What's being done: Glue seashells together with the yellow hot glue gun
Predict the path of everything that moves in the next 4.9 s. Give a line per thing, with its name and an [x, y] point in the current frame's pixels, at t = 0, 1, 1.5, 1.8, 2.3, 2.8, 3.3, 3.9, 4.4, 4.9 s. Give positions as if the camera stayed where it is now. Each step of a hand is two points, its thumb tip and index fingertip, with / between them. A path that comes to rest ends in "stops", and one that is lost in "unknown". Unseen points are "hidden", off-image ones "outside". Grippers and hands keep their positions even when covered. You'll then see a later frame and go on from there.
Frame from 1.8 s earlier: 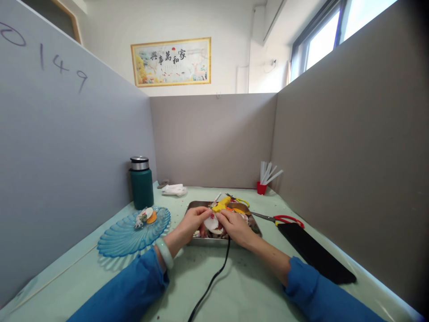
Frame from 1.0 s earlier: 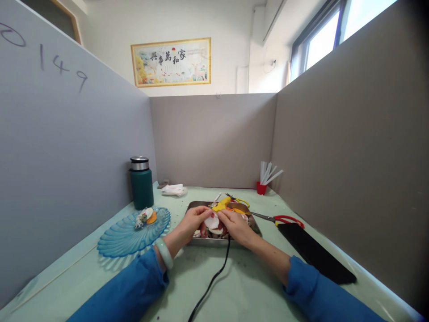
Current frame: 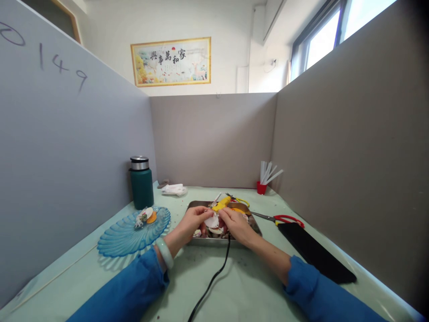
yellow hot glue gun: [221, 205] [223, 206] [235, 186] [234, 196] [229, 205] stops
white seashell with pink spot: [212, 220] [209, 212] [207, 211] stops
left hand: [214, 211]/[213, 215] [209, 207]/[209, 207] [208, 205]/[206, 208] [208, 205]/[206, 207] [207, 204]/[206, 206] [209, 206]/[207, 206] [208, 205]/[205, 206] [205, 204]/[202, 204] stops
right hand: [220, 210]/[221, 223] [223, 220]/[230, 213] [237, 193]/[232, 192] [228, 206]/[227, 204] [224, 214]/[225, 216] [223, 216]/[226, 219] [223, 214]/[224, 216] stops

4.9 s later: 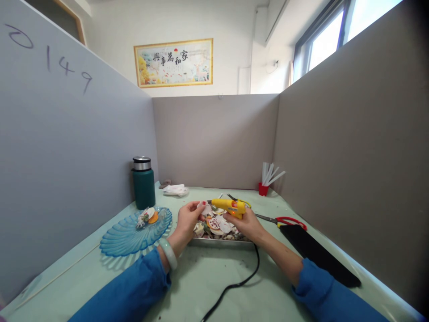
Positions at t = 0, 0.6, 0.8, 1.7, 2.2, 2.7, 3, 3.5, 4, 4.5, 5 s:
yellow hot glue gun: [231, 206] [230, 207] [229, 207] [225, 214] [221, 223] stops
white seashell with pink spot: [206, 210] [209, 211] [209, 212] [209, 211] [213, 216] [215, 218] stops
left hand: [208, 204]/[204, 205] [210, 206]/[209, 207] [212, 207]/[209, 208] [210, 206]/[208, 207] [216, 210]/[213, 212] [217, 212]/[218, 214] [217, 212]/[218, 216] [217, 212]/[218, 217] [217, 212]/[217, 217] [217, 212]/[217, 218] [220, 215]/[219, 211]
right hand: [225, 215]/[226, 214] [225, 215]/[224, 214] [224, 216]/[223, 213] [227, 224]/[230, 218] [222, 214]/[224, 217] [223, 213]/[226, 223] stops

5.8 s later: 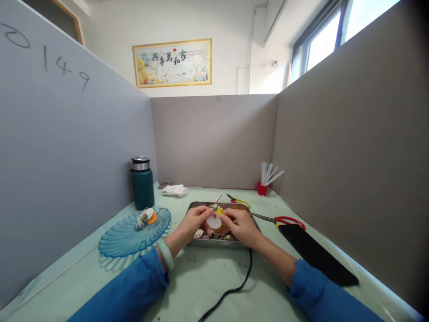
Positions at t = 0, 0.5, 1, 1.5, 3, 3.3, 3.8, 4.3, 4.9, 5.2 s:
yellow hot glue gun: [220, 224] [220, 224] [220, 224] [220, 224] [220, 224] [221, 221] [229, 199] [222, 211] [218, 214] [219, 215]
white seashell with pink spot: [214, 222] [215, 219] [214, 221] [215, 222] [214, 219] [209, 211] [207, 209] stops
left hand: [214, 210]/[214, 217] [215, 210]/[216, 214] [215, 211]/[215, 216] [216, 213]/[215, 216] [215, 211]/[215, 214] [208, 204]/[208, 207] [205, 202]/[206, 206] stops
right hand: [222, 216]/[224, 225] [222, 213]/[224, 221] [222, 214]/[223, 221] [223, 214]/[224, 222] [221, 216]/[223, 221] [225, 227]/[229, 219] [230, 208]/[229, 198] [232, 222]/[222, 208] [231, 226]/[220, 214] [231, 226]/[220, 213]

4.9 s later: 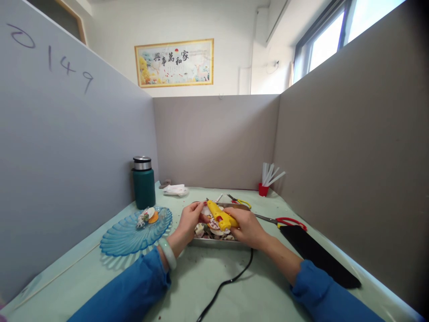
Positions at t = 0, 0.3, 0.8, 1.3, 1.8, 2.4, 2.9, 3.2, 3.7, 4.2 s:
yellow hot glue gun: [220, 215] [220, 215] [221, 214] [212, 225] [222, 213] hidden hidden hidden hidden [222, 222]
white seashell with pink spot: [206, 210] [206, 210] [204, 207] [187, 193] stops
left hand: [207, 202]/[208, 206] [207, 202]/[208, 206] [202, 201]/[203, 203] [184, 189]/[186, 190] stops
right hand: [232, 227]/[221, 214] [232, 226]/[221, 213] [233, 226]/[222, 213] [223, 230]/[217, 227] [227, 221]/[228, 215] [197, 234]/[197, 227] [202, 227]/[202, 223] [196, 222]/[193, 222] [195, 224]/[192, 220] [222, 218]/[223, 213]

